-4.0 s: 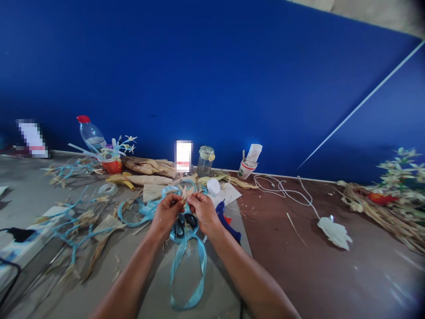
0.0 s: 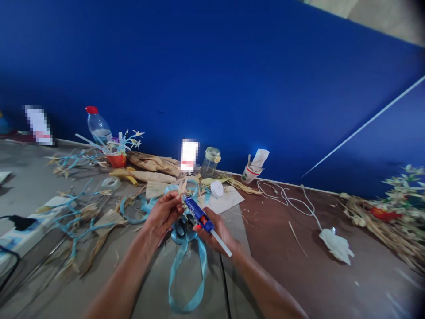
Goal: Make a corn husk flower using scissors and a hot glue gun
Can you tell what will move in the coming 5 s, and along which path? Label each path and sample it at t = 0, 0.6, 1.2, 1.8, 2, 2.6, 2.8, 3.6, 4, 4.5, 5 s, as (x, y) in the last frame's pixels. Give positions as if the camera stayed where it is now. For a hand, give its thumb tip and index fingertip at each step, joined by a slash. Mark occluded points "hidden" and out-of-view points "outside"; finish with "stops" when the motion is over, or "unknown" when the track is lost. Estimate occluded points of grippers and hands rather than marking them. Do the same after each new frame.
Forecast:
corn husk flower on a thin stem: (182, 189) (183, 188) (182, 189) (183, 189) (184, 190) (183, 189) (182, 189) (183, 192) (187, 192) stops
blue hot glue gun: (199, 214) (202, 216) (202, 216) (203, 215) (205, 214) (206, 213) (206, 214) (216, 228) (220, 235) stops
left hand: (184, 197)/(178, 197) (184, 197)/(179, 197) (182, 198)/(178, 197) (185, 198)/(179, 198) (186, 199)/(179, 198) (183, 198)/(177, 197) (182, 197)/(177, 196) (183, 200)/(177, 198) (186, 202)/(181, 199) (190, 202)/(183, 200) (191, 200)/(186, 200)
right hand: (195, 225)/(203, 225) (196, 227)/(204, 226) (196, 227)/(205, 225) (197, 226)/(204, 225) (198, 224)/(203, 223) (197, 223)/(202, 222) (198, 225)/(205, 224) (222, 238)/(223, 230) (212, 209)/(207, 209) (190, 201)/(189, 202) (191, 201)/(188, 205)

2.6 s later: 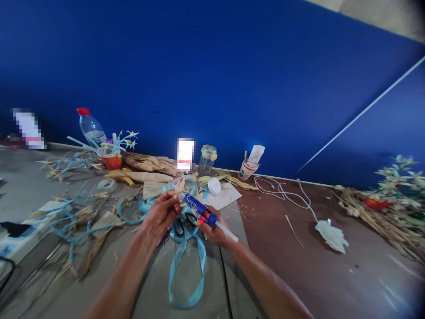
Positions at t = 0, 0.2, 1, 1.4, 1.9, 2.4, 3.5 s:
corn husk flower on a thin stem: (179, 188) (179, 188) (180, 191) (184, 191) (184, 194) (186, 193) (191, 191)
blue hot glue gun: (200, 211) (200, 212) (213, 225) (215, 232) stops
left hand: (180, 197)/(174, 196) (179, 197)/(174, 195) (180, 199)/(174, 197) (183, 201)/(178, 198) (187, 201)/(181, 199) (188, 199)/(183, 199) (188, 203)/(193, 198)
right hand: (195, 221)/(200, 220) (196, 223)/(202, 222) (221, 235)/(221, 227) (210, 207)/(204, 207) (187, 199)/(186, 201) (188, 199)/(186, 204) (193, 196)/(190, 202)

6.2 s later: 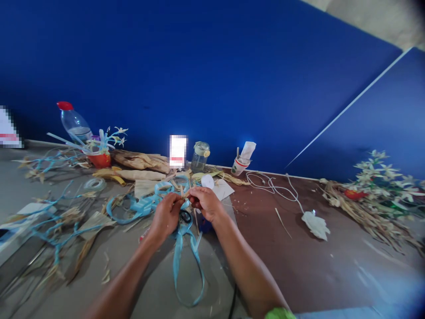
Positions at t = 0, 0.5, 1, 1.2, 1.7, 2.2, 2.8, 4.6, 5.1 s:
corn husk flower on a thin stem: (185, 192) (184, 194) (185, 195) (184, 196) (183, 198) (179, 194) (158, 184) (177, 189) (186, 192)
light blue ribbon: (188, 261) (188, 261) (188, 261) (188, 261) (188, 261) (188, 261) (182, 270) (185, 261) (185, 261)
left hand: (183, 200)/(182, 207) (183, 201)/(181, 206) (187, 201)/(182, 206) (187, 204)/(183, 206) (186, 206)/(181, 210) (183, 201)/(183, 205) (163, 191)/(160, 197) unknown
right hand: (188, 191)/(189, 197) (187, 193)/(192, 197) (189, 189)/(194, 196) (187, 190)/(192, 197) (184, 192)/(190, 199) (185, 191)/(187, 196) (167, 225)/(166, 223) (185, 192)/(185, 201) (187, 190)/(190, 195)

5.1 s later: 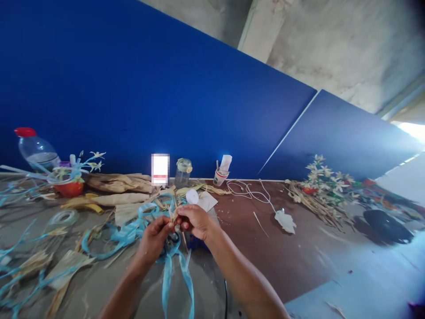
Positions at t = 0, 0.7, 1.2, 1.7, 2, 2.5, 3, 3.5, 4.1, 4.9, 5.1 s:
corn husk flower on a thin stem: (173, 214) (178, 219) (179, 219) (183, 220) (186, 224) (186, 224) (183, 220) (172, 215) stops
left hand: (176, 223)/(173, 229) (180, 229)/(179, 232) (182, 228)/(181, 232) (180, 228)/(180, 234) (181, 230)/(182, 236) (183, 229)/(182, 235) (183, 231)/(176, 234) (175, 222)/(171, 224) (172, 219)/(167, 226) (174, 218)/(169, 224) (174, 218)/(169, 224)
right hand: (175, 211)/(178, 216) (178, 219)/(183, 223) (179, 220)/(186, 225) (188, 212)/(186, 215) (182, 219)/(185, 222) (182, 214)/(186, 221) (196, 212)/(193, 210) (188, 224)/(184, 223) (170, 237)/(170, 239) stops

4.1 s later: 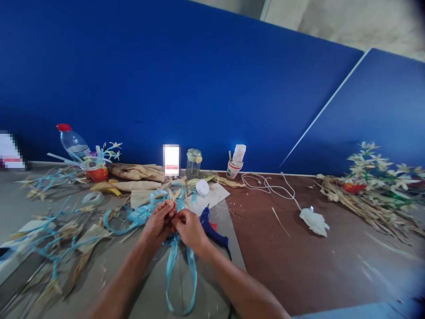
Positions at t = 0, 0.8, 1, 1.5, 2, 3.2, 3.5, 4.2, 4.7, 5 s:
corn husk flower on a thin stem: (174, 198) (176, 197) (176, 197) (176, 196) (176, 197) (170, 198) (169, 196) (154, 192) (151, 192) (162, 194)
left hand: (176, 203)/(171, 211) (178, 203)/(173, 209) (178, 203)/(174, 208) (176, 204)/(179, 202) (176, 203)/(180, 205) (171, 203)/(171, 204) (169, 202)/(169, 202) (156, 197)/(154, 196) (155, 198)/(151, 197) (162, 200)/(161, 200)
right hand: (175, 222)/(174, 223) (175, 222)/(175, 225) (175, 222)/(175, 225) (175, 220)/(176, 222) (175, 220)/(177, 224) (206, 203)/(203, 206) (197, 206)/(194, 208) (191, 201)/(190, 201) stops

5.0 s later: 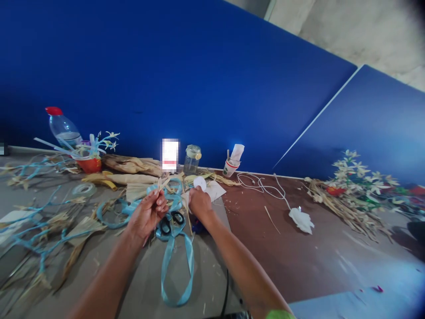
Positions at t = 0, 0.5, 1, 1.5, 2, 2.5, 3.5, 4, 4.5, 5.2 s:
left hand: (161, 193)/(161, 194) (167, 195)/(167, 198) (166, 194)/(167, 197) (165, 194)/(165, 195) (172, 195)/(171, 198) (169, 195)/(167, 199) (162, 193)/(157, 201) (160, 195)/(159, 203) stops
right hand: (192, 196)/(190, 196) (193, 198)/(191, 199) (184, 202)/(182, 199) (163, 219)/(165, 227) (167, 217)/(168, 224) (168, 216)/(169, 223) (170, 217)/(168, 223) (169, 224)/(166, 229) (167, 222)/(164, 227) (188, 201)/(189, 200)

